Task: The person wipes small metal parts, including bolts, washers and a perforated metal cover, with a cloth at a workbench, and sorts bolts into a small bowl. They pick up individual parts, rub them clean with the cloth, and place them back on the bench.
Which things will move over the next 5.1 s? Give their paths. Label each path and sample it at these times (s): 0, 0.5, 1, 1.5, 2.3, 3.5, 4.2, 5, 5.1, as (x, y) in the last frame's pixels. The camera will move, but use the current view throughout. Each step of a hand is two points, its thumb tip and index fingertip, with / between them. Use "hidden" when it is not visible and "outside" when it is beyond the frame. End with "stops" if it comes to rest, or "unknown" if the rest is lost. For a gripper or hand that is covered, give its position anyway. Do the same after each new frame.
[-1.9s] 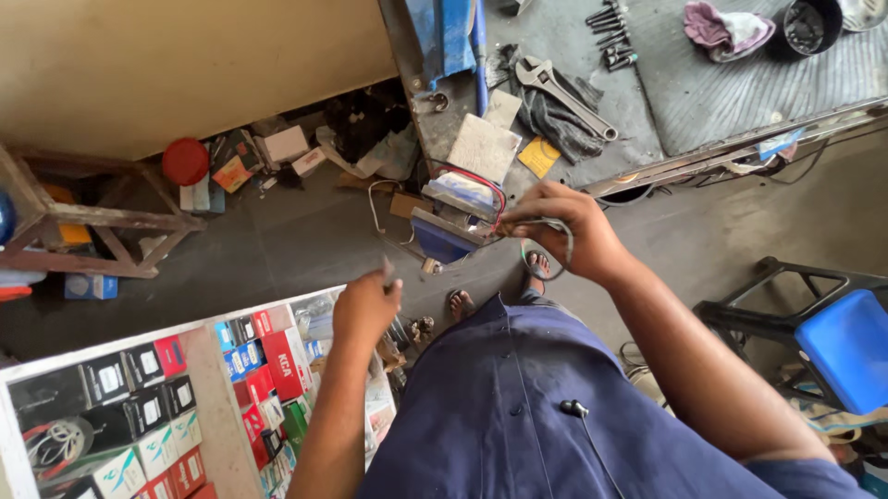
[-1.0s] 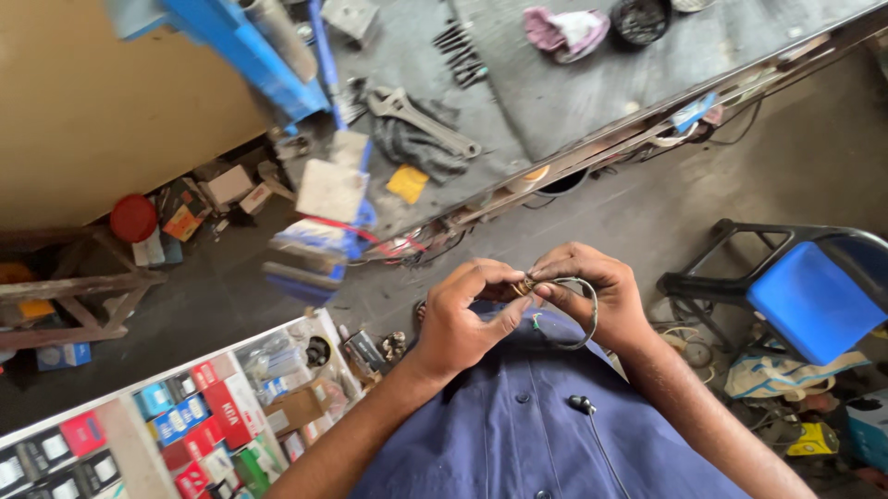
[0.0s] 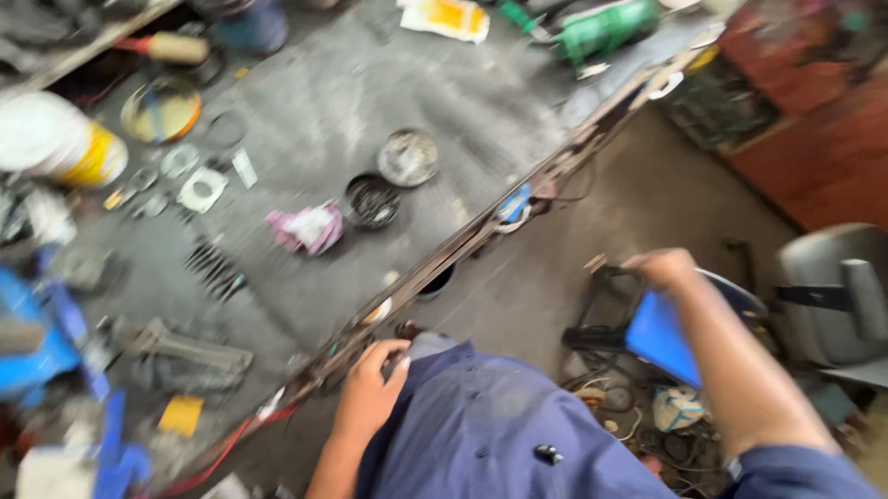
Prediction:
pink and white wiping cloth: (311, 227) (311, 227) (311, 227) (311, 227) (311, 227) (334, 268) (283, 273) (273, 281) (283, 281)
crumpled pink rag: (283, 227) (283, 227) (283, 227) (283, 227) (283, 227) (319, 234) hidden hidden hidden
left hand: (404, 362)/(402, 345) (433, 321)/(439, 308) (416, 254)/(422, 247) (392, 222)/(389, 213) (426, 248)/(421, 243) (314, 278)/(313, 274) (251, 268)/(258, 265) (269, 275)/(272, 253) (290, 276)/(280, 257)
right hand: (624, 255)/(623, 254) (845, 55)/(846, 49) (550, 203)/(549, 201) (725, 31)/(661, 95) (461, 189)/(465, 193) (340, 300)/(342, 282) (377, 202)/(368, 190) (361, 210)/(358, 198) (363, 206)/(360, 196)

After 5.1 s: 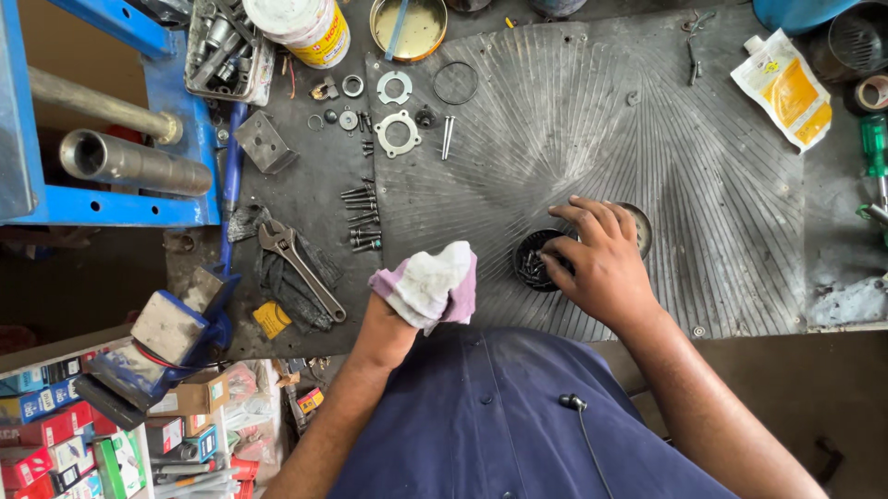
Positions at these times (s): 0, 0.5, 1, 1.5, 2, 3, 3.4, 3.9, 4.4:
pink and white wiping cloth: (429, 287) (431, 292) (426, 288) (421, 289) (508, 290) (508, 323) (477, 299) (463, 316) (457, 318)
long dark bolt: hidden hidden hidden hidden (557, 284) (531, 351) (519, 381) hidden hidden
left hand: (440, 293)/(440, 263) (422, 285)/(433, 266) (441, 299)/(436, 272) (432, 296)/(428, 270) (505, 311)/(513, 285) (496, 333)/(510, 323) (487, 282)/(502, 283) (477, 308)/(492, 311) (453, 314)/(481, 306)
right hand: (547, 263)/(551, 251) (543, 260)/(548, 245) (541, 261)/(543, 247) (540, 259)/(546, 247) (568, 291)/(567, 276) (523, 333)/(516, 340) (523, 390)/(536, 392) (460, 357)/(480, 347) (452, 352)/(455, 331)

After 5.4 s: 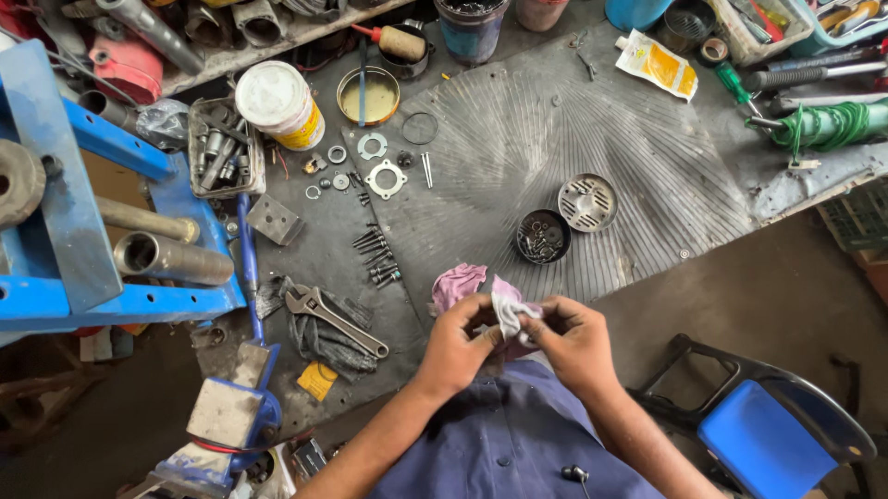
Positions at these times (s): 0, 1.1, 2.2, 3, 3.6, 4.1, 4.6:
pink and white wiping cloth: (511, 315) (543, 316) (512, 276) (524, 264) (530, 270) (516, 276) (515, 285)
left hand: (506, 325)/(504, 308) (533, 292)/(539, 286) (509, 268)/(508, 267) (504, 263)/(499, 264) (527, 258)/(526, 263) (500, 271)/(514, 268) (491, 294)/(491, 272)
right hand: (526, 320)/(528, 319) (561, 284)/(567, 283) (531, 251)/(529, 250) (525, 265)/(513, 252) (540, 269)/(537, 251) (528, 278)/(524, 265) (512, 282)/(508, 295)

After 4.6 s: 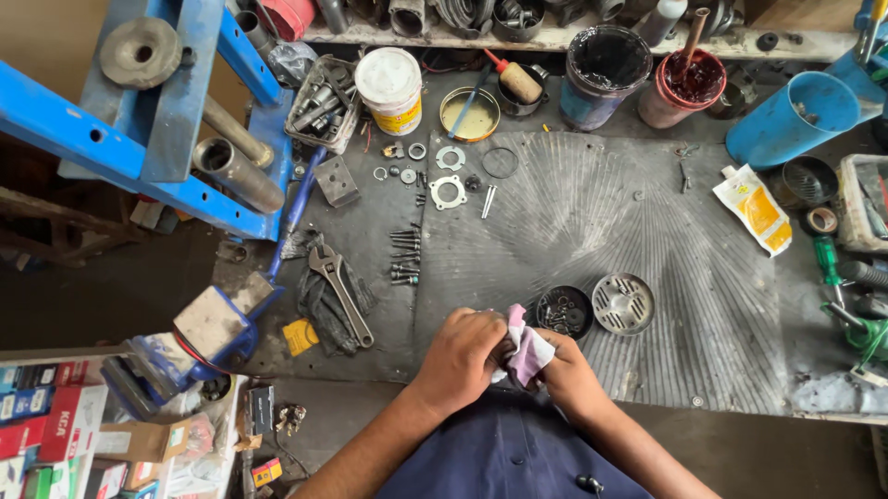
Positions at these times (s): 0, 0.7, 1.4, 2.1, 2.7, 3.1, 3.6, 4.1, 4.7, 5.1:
pink and white wiping cloth: (523, 348) (473, 348) (459, 380) (474, 404) (474, 380) (474, 380) (465, 378) (476, 386) (526, 390) (527, 411)
long dark bolt: hidden hidden hidden hidden (480, 371) (475, 372) (470, 374) (456, 373) (390, 299) (397, 297)
left hand: (497, 345)/(507, 325) (449, 329)/(449, 324) (454, 376)/(467, 369) (459, 393)/(471, 392) (451, 359)/(457, 367) (455, 369)/(460, 382) (448, 363)/(446, 357) (450, 382)/(452, 356) (403, 301)/(393, 294) (420, 306)/(415, 298)
right hand: (522, 343)/(513, 353) (482, 358)/(482, 348) (479, 392)/(478, 377) (475, 407)/(488, 392) (503, 397)/(525, 391) (477, 402)/(499, 370) (484, 392)/(479, 388) (482, 384)/(476, 369) (539, 425)/(540, 385) (562, 417)/(536, 385)

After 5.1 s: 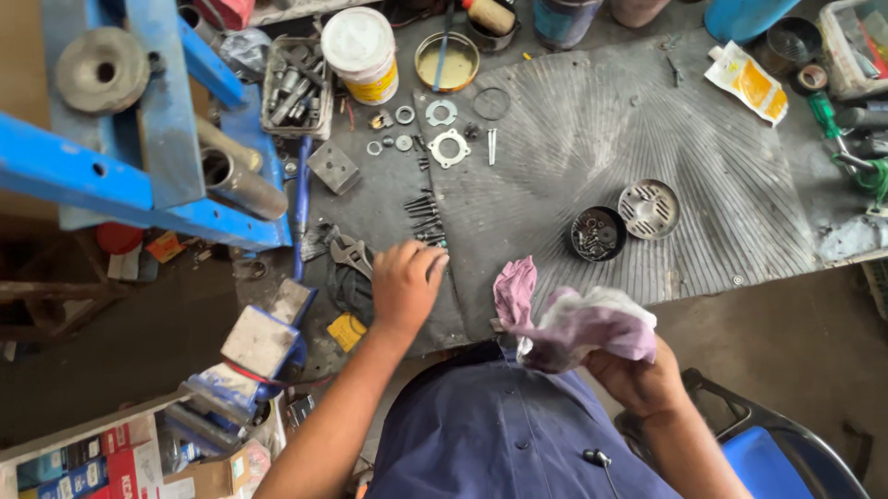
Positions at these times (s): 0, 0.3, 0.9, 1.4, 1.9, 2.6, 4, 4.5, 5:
pink and white wiping cloth: (590, 327) (556, 334) (546, 287) (509, 310) (501, 302) (500, 291) (543, 295) (547, 290) (552, 305)
left hand: (456, 261)/(447, 255) (522, 336)/(528, 327) (515, 306)/(507, 270) (529, 311)/(541, 305) (508, 308)/(507, 270) (497, 270)/(502, 263) (554, 290)/(555, 280) (559, 290)/(554, 277) (564, 307)/(561, 293)
right hand: (626, 322)/(590, 301) (612, 320)/(546, 313) (574, 317)/(560, 287) (608, 246)/(600, 223) (578, 253)/(572, 239) (589, 258)/(583, 248) (577, 293)/(578, 280) (576, 285)/(576, 273) (580, 296)/(575, 289)

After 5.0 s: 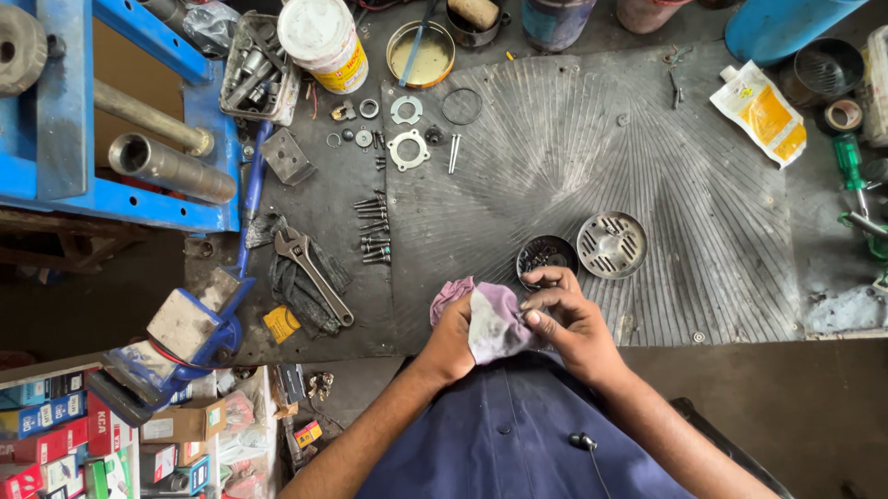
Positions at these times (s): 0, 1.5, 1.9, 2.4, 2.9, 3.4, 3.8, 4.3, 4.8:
pink and white wiping cloth: (499, 324) (501, 319) (500, 323) (468, 309) (499, 322) (472, 323) (468, 312) (489, 318) (488, 318)
small dark screw: (523, 315) (511, 306) (508, 308) (505, 311) (513, 310) (480, 295) (381, 201) (378, 184) (385, 196)
left hand: (510, 329)/(511, 314) (505, 316)/(510, 305) (502, 323)/(500, 323) (468, 296)/(472, 289) (486, 312)/(493, 300) (467, 304)/(477, 295) (391, 205)/(387, 196) (380, 186)/(384, 179) (386, 203)/(389, 191)
right hand: (527, 321)/(524, 313) (522, 325)/(514, 306) (518, 328)/(511, 314) (516, 320)/(517, 307) (517, 311)/(513, 308) (479, 307)/(484, 295) (450, 319)/(453, 276) (504, 342)/(514, 309) (500, 341)/(508, 308)

